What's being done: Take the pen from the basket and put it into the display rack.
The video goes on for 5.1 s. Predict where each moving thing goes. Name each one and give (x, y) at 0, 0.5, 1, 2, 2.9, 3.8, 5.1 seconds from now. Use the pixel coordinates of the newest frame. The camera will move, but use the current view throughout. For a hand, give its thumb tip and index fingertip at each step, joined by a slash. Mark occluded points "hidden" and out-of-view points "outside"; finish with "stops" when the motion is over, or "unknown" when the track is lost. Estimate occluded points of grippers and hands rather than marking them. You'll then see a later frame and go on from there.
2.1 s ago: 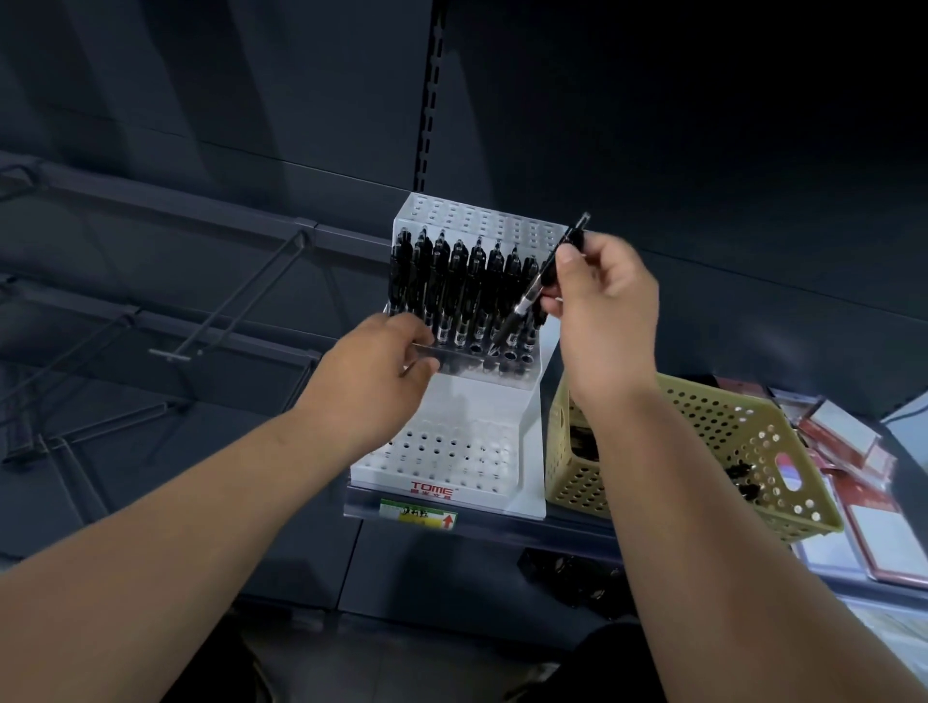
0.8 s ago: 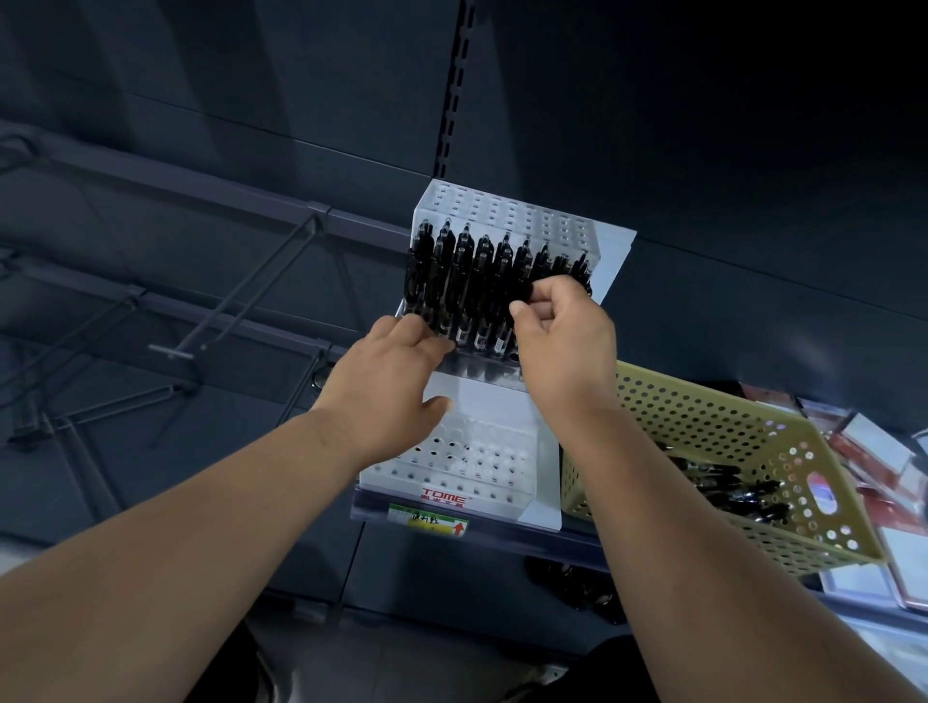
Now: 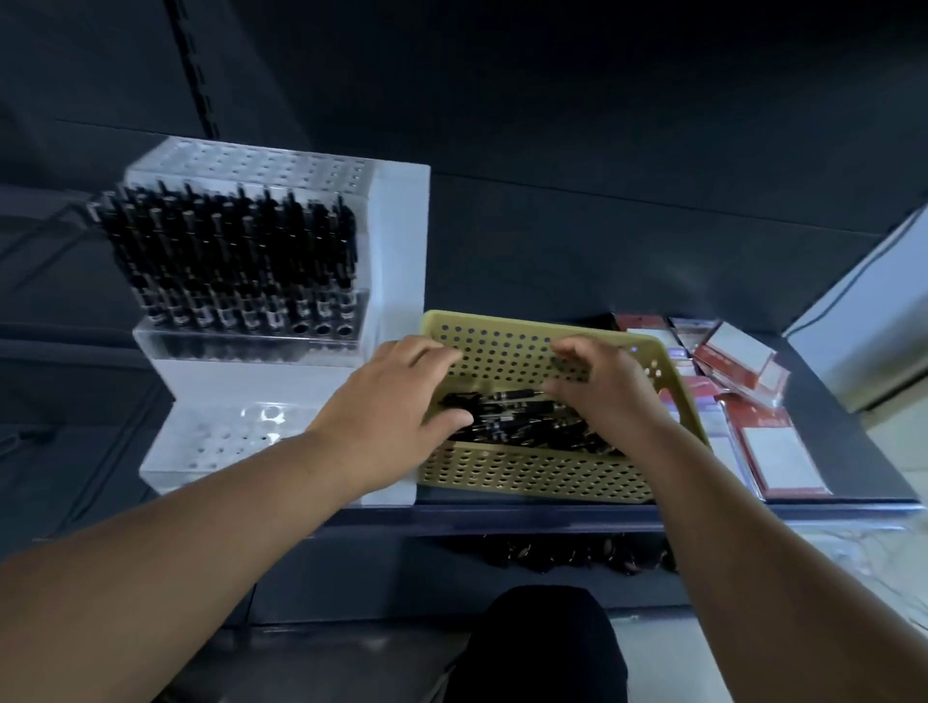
bunch of black pens: (508, 420) (506, 421) (507, 427) (480, 266) (404, 410) (95, 505) (26, 442)
left hand: (477, 403)/(467, 330) (483, 435)/(455, 342) (484, 453)/(450, 351) (528, 304)/(430, 302) (406, 331)/(362, 337) (251, 442)/(240, 429) (186, 381)/(167, 368)
right hand: (539, 382)/(550, 341) (530, 453)/(519, 382) (524, 453)/(518, 407) (496, 306)/(515, 296) (470, 221)/(470, 273) (400, 310)/(392, 302) (227, 394)/(206, 362)

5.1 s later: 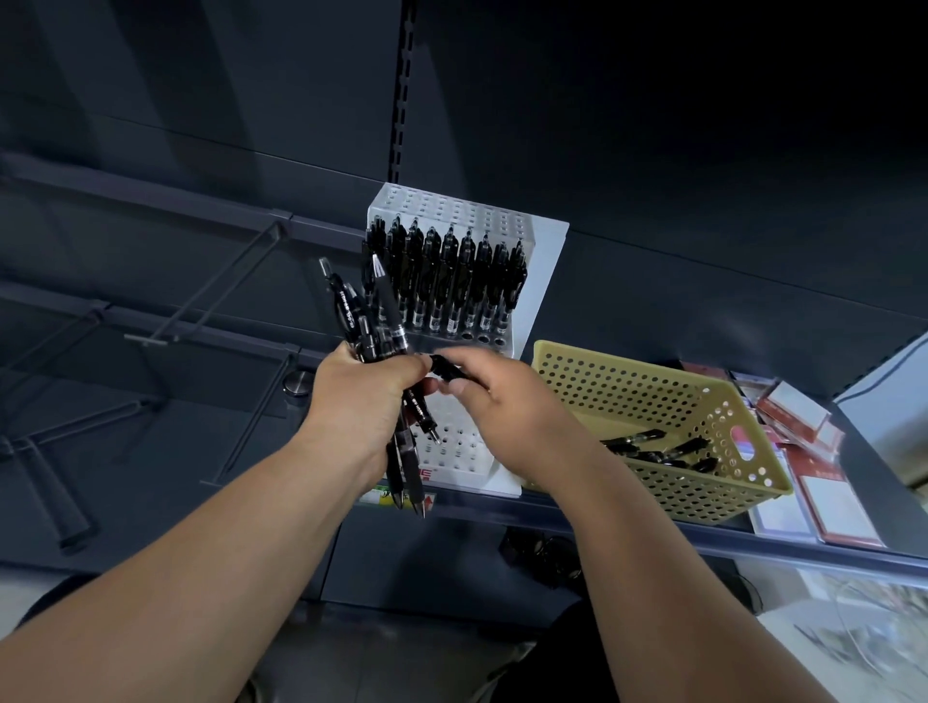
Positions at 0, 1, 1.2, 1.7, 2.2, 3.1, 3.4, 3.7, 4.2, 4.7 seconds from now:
bunch of black pens: (386, 380) (365, 383) (363, 383) (368, 395) (377, 399) (379, 408) (379, 397) (377, 396) (380, 404) (380, 412)
black retractable pen: (447, 370) (484, 285) (476, 292) stops
black retractable pen: hidden hidden hidden hidden hidden (515, 305) (519, 281) (506, 284) (497, 298) (493, 302)
left hand: (430, 360)/(410, 349) (417, 366)/(401, 354) (416, 368)/(397, 356) (420, 369)/(405, 359) (423, 354)/(424, 352) (431, 364)/(408, 365) (429, 357)/(410, 355) (428, 358)/(406, 354) (432, 367)/(410, 365) (429, 363)/(413, 368)
right hand: (454, 373)/(434, 349) (496, 266)/(484, 256) (483, 282)/(480, 267) (483, 291)/(482, 297) (456, 377)/(441, 355) (550, 280)/(558, 257) (543, 249)/(541, 220) (522, 255)/(519, 226) (508, 277)/(513, 264) (507, 291)/(513, 283)

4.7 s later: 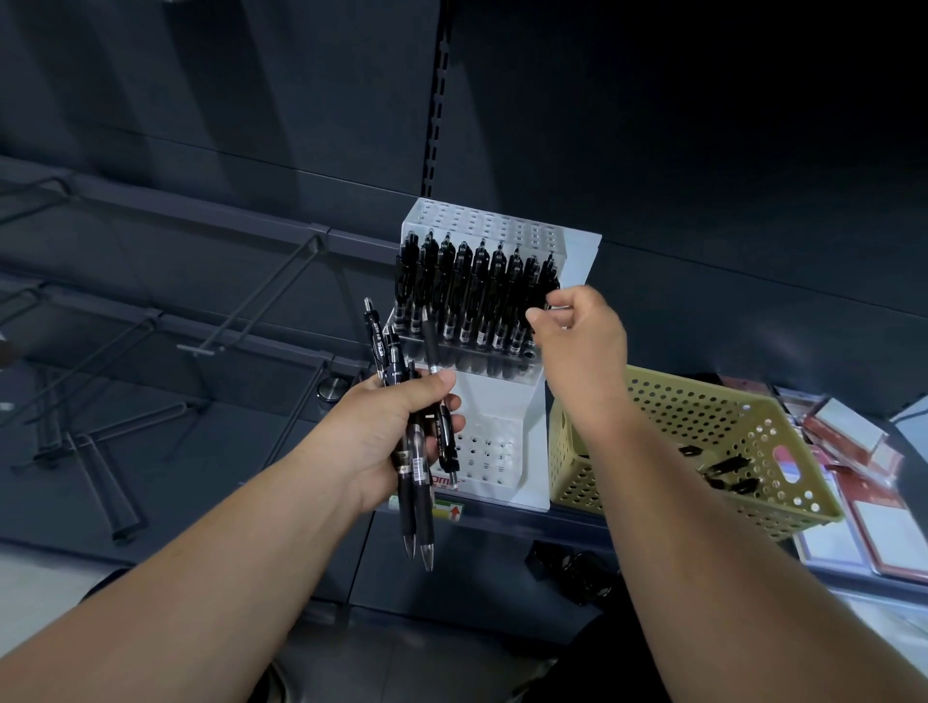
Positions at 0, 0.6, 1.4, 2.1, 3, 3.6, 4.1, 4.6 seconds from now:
bunch of black pens: (410, 423) (415, 430) (411, 440) (401, 427) (385, 435) (385, 444) (362, 440) (319, 436)
black retractable pen: hidden (458, 386) (552, 359) (552, 291) (541, 315) stops
black retractable pen: hidden hidden hidden hidden (427, 459) (460, 466) (439, 448) (404, 357)
left hand: (459, 376)/(444, 381) (464, 373)/(455, 383) (449, 367)/(437, 394) (421, 370)/(435, 381) (407, 389)/(421, 401) (443, 400)/(429, 406) (393, 372)/(393, 395) (341, 374)/(350, 397)
right hand: (537, 305)/(543, 297) (523, 400)/(496, 406) (597, 351)/(601, 341) (563, 258)/(570, 242) (547, 299)/(555, 303) (448, 409)/(451, 413) (440, 405)/(432, 409) (424, 342)/(421, 342)

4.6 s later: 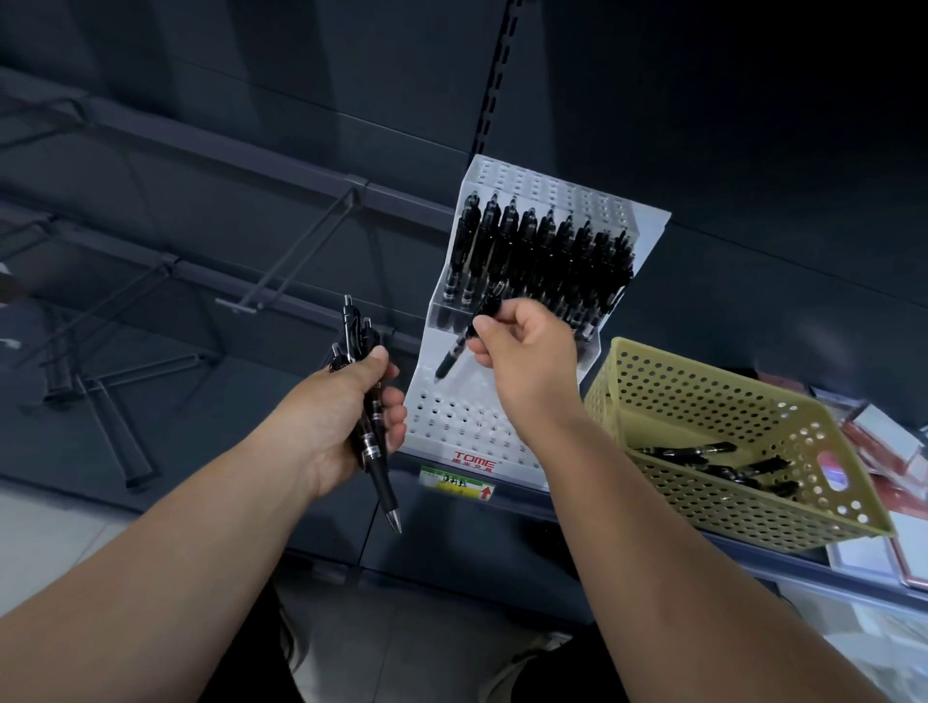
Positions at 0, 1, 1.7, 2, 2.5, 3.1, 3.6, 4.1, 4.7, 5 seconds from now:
bunch of black pens: (365, 410) (375, 414) (391, 419) (407, 424) (385, 410) (365, 409) (370, 412) (370, 411) (396, 433) hidden
black retractable pen: (470, 333) (438, 350) (441, 342) stops
black retractable pen: hidden hidden (416, 400) (438, 407) (479, 367) (480, 329) (457, 342) stops
black retractable pen: hidden hidden hidden hidden hidden hidden hidden (385, 358) (448, 368) (479, 372)
left hand: (391, 345)/(400, 370) (401, 373)/(424, 377) (427, 375)/(433, 384) (448, 373)/(452, 384) (409, 353)/(431, 369) (386, 375)/(386, 375) (393, 370)/(392, 375) (395, 364)/(409, 371) (440, 378)/(442, 383) (466, 394)/(463, 388)
right hand: (482, 317)/(482, 317) (446, 329)/(456, 351) (459, 340)/(442, 358) (440, 352)/(452, 382) (509, 327)/(498, 328) (497, 307)/(489, 302) (469, 314)/(470, 322) (460, 338)/(464, 352) (494, 343)/(483, 342) (502, 341)/(497, 339)

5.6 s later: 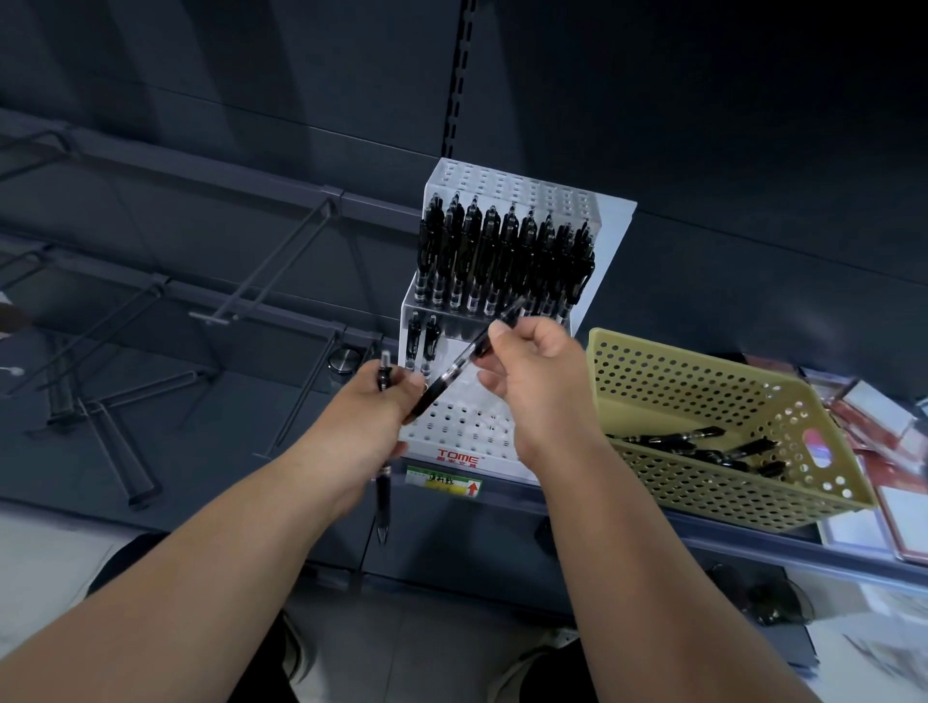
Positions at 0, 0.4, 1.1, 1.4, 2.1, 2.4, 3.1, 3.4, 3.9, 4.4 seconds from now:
black retractable pen: (464, 359) (476, 327) (447, 351) stops
black retractable pen: (383, 446) (360, 440) (365, 430) (358, 430) (365, 434) (412, 428) (485, 365) (477, 319) (464, 349) (460, 358)
left hand: (420, 368)/(423, 377) (389, 346)/(388, 379) (386, 360)/(382, 382) (340, 328)/(370, 379) (370, 336)/(388, 373) (420, 388)/(429, 377) (444, 395)/(432, 374) (419, 408)/(417, 351) (415, 426)/(419, 365) (416, 429)/(424, 367)
right hand: (497, 324)/(495, 326) (491, 301)/(494, 296) (460, 325)/(460, 331) (455, 330)/(456, 340) (464, 347)/(461, 343) (473, 368)/(464, 368) (505, 316)/(498, 309) (491, 293)/(486, 275) (470, 322)/(473, 308) (464, 335)/(470, 337)

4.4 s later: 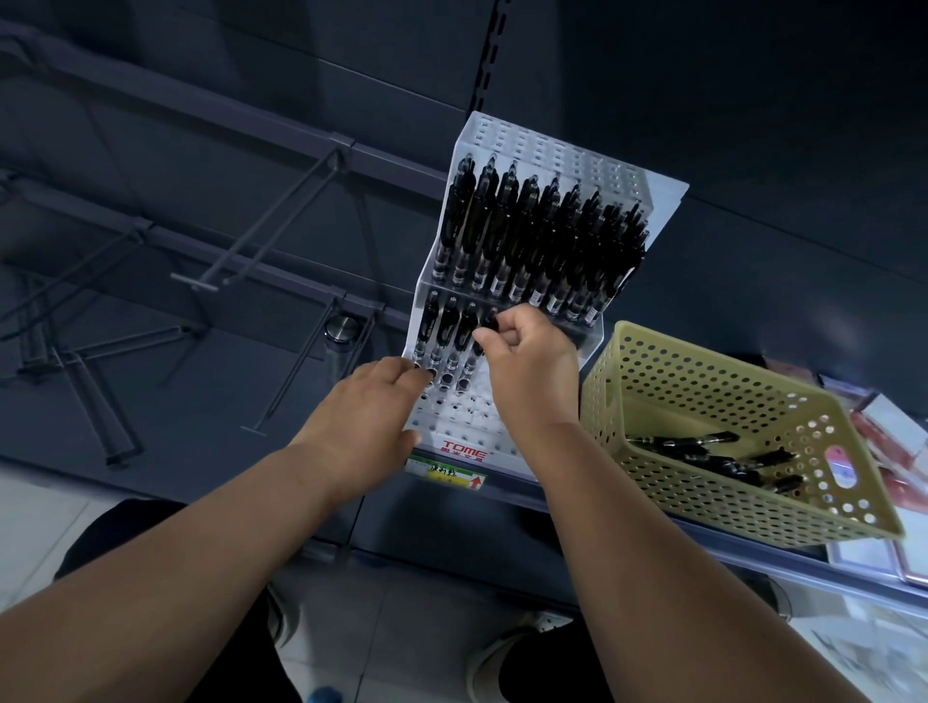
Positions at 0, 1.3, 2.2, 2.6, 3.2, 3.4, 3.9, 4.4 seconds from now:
bunch of black pens: hidden (679, 451) (657, 455) (665, 464) (752, 344) (749, 332) (682, 328) (735, 342)
left hand: (423, 420)/(436, 352) (716, 456)/(671, 384) (730, 494)/(670, 392) (733, 495)/(679, 386) (727, 470)/(670, 373) (732, 457)/(661, 366) (665, 285)/(681, 305) (559, 240)/(577, 254)
right hand: (484, 322)/(489, 323) (700, 473)/(679, 411) (687, 488)/(678, 457) (686, 473)/(685, 462) (760, 374)/(751, 376) (755, 363)/(753, 368) (699, 363)/(688, 341) (708, 318)/(694, 319)

